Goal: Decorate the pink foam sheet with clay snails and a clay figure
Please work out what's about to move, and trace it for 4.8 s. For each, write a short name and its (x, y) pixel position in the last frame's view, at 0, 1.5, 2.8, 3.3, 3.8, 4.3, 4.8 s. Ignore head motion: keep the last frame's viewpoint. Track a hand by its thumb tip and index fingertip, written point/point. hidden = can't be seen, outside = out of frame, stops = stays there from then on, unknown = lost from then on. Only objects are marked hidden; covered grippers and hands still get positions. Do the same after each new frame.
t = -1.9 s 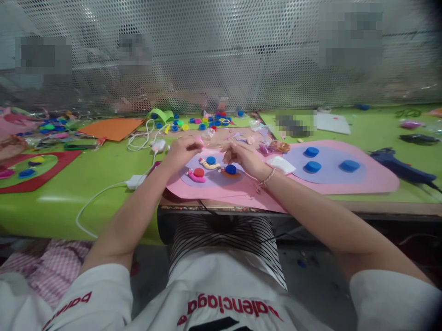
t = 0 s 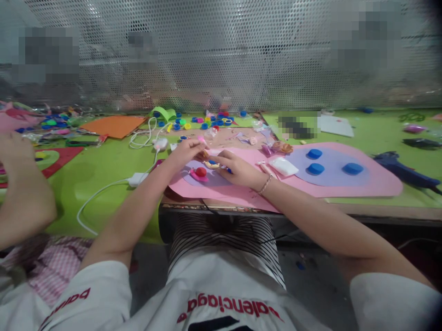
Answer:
left hand: (208, 145)/(208, 150) (210, 158)/(205, 150) (211, 153)/(206, 156) (210, 158)/(210, 153) (213, 163)/(208, 161) (218, 166)/(217, 170) (221, 170)/(222, 173)
right hand: (219, 170)/(206, 158) (222, 167)/(213, 165) (222, 169)/(212, 169) (222, 168)/(213, 166) (219, 168)/(213, 160) (213, 169)/(219, 167) (217, 168)/(220, 169)

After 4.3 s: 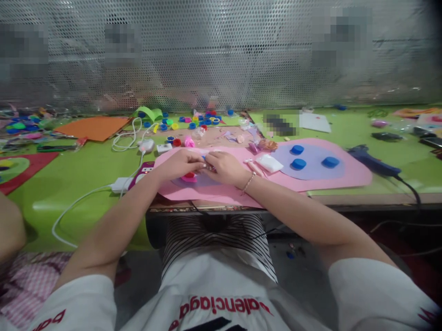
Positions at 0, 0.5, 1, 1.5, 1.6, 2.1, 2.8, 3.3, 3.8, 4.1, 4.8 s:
left hand: (206, 166)/(205, 170) (209, 170)/(210, 173) (209, 171)/(209, 174) (209, 170)/(211, 171) (208, 169)/(211, 170) (208, 174)/(216, 164) (205, 176)/(213, 153) (206, 174)/(214, 158) (206, 166)/(206, 170) (205, 169)/(203, 172) (206, 166)/(204, 160)
right hand: (201, 170)/(207, 167) (204, 169)/(208, 169) (205, 168)/(209, 169) (207, 165)/(210, 169) (208, 165)/(210, 170) (210, 154)/(213, 166) (218, 147)/(208, 154) (219, 147)/(208, 153) (220, 146)/(211, 156) stops

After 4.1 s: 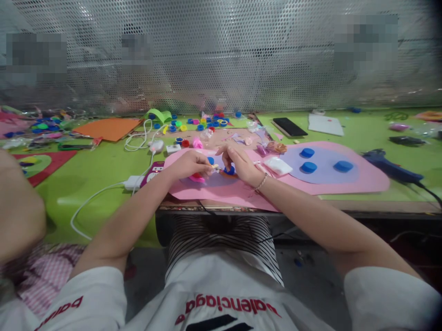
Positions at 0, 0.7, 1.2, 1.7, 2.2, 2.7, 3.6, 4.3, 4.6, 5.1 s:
left hand: (214, 170)/(211, 172) (215, 166)/(213, 160) (213, 160)/(215, 156) (211, 153)/(207, 157) (207, 148)/(207, 149) (207, 157)/(204, 150) (214, 162)/(212, 153) (211, 166)/(216, 166) (209, 159)/(213, 165) (201, 185)/(203, 168)
right hand: (229, 147)/(219, 158) (229, 147)/(218, 159) (228, 148)/(217, 160) (228, 148)/(217, 160) (226, 150)/(217, 162) (223, 152)/(217, 164) (214, 162)/(212, 161) (220, 153)/(219, 156) (217, 161)/(223, 161) (218, 158)/(215, 161)

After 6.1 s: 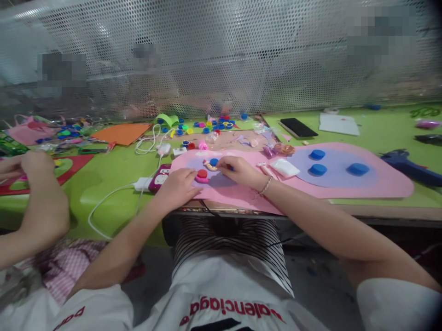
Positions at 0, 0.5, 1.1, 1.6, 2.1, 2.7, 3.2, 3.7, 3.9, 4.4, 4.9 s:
left hand: (202, 189)/(199, 173) (202, 190)/(202, 171) (222, 203)/(217, 194) (222, 201)/(218, 192) (219, 200)/(218, 191) (218, 207)/(218, 191) (208, 193)/(211, 190) (210, 199)/(210, 195) (208, 198)/(210, 194) stops
right hand: (222, 169)/(217, 170) (220, 170)/(215, 171) (218, 189)/(216, 188) (220, 185)/(217, 186) (219, 185)/(217, 186) (219, 165)/(216, 167) (217, 173)/(217, 174) (216, 191)/(217, 192) (218, 196)/(218, 197) (218, 200)/(213, 191) (221, 201)/(213, 190)

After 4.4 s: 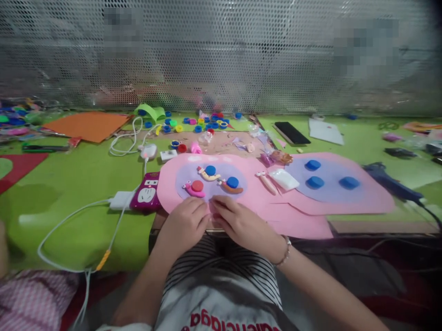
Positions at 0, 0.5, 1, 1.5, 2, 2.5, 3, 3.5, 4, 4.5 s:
left hand: (207, 215)/(209, 210) (206, 215)/(210, 208) (211, 220)/(211, 208) (213, 225)/(209, 207) (210, 224)/(209, 207) (210, 223)/(210, 206) (208, 222)/(208, 207) (208, 221)/(212, 206) (214, 227)/(217, 210) (210, 222)/(213, 211)
right hand: (218, 220)/(210, 207) (221, 222)/(210, 207) (222, 229)/(209, 218) (222, 239)/(211, 216) (232, 238)/(217, 216) (221, 238)/(211, 215) (217, 243)/(213, 215) (224, 240)/(220, 214) (227, 229)/(224, 208) (227, 230)/(223, 210)

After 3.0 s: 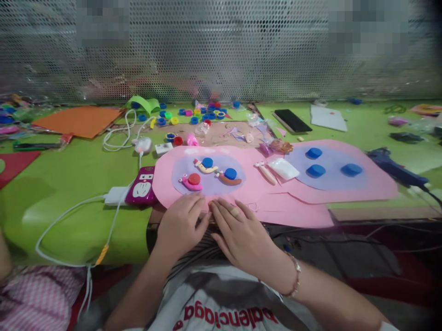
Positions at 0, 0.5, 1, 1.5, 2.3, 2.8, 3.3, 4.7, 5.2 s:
left hand: (205, 214)/(206, 199) (206, 214)/(209, 198) (212, 219)/(214, 202) (208, 214)/(210, 204) (212, 220)/(211, 205) (217, 230)/(216, 206) (212, 216)/(208, 210) (215, 225)/(210, 200) (219, 235)/(211, 202)
right hand: (215, 234)/(210, 208) (222, 231)/(217, 206) (225, 221)/(221, 200) (225, 221)/(220, 202) (225, 220)/(220, 200) (225, 220)/(220, 200) (225, 220)/(220, 201) (214, 233)/(210, 207) (210, 232)/(203, 206)

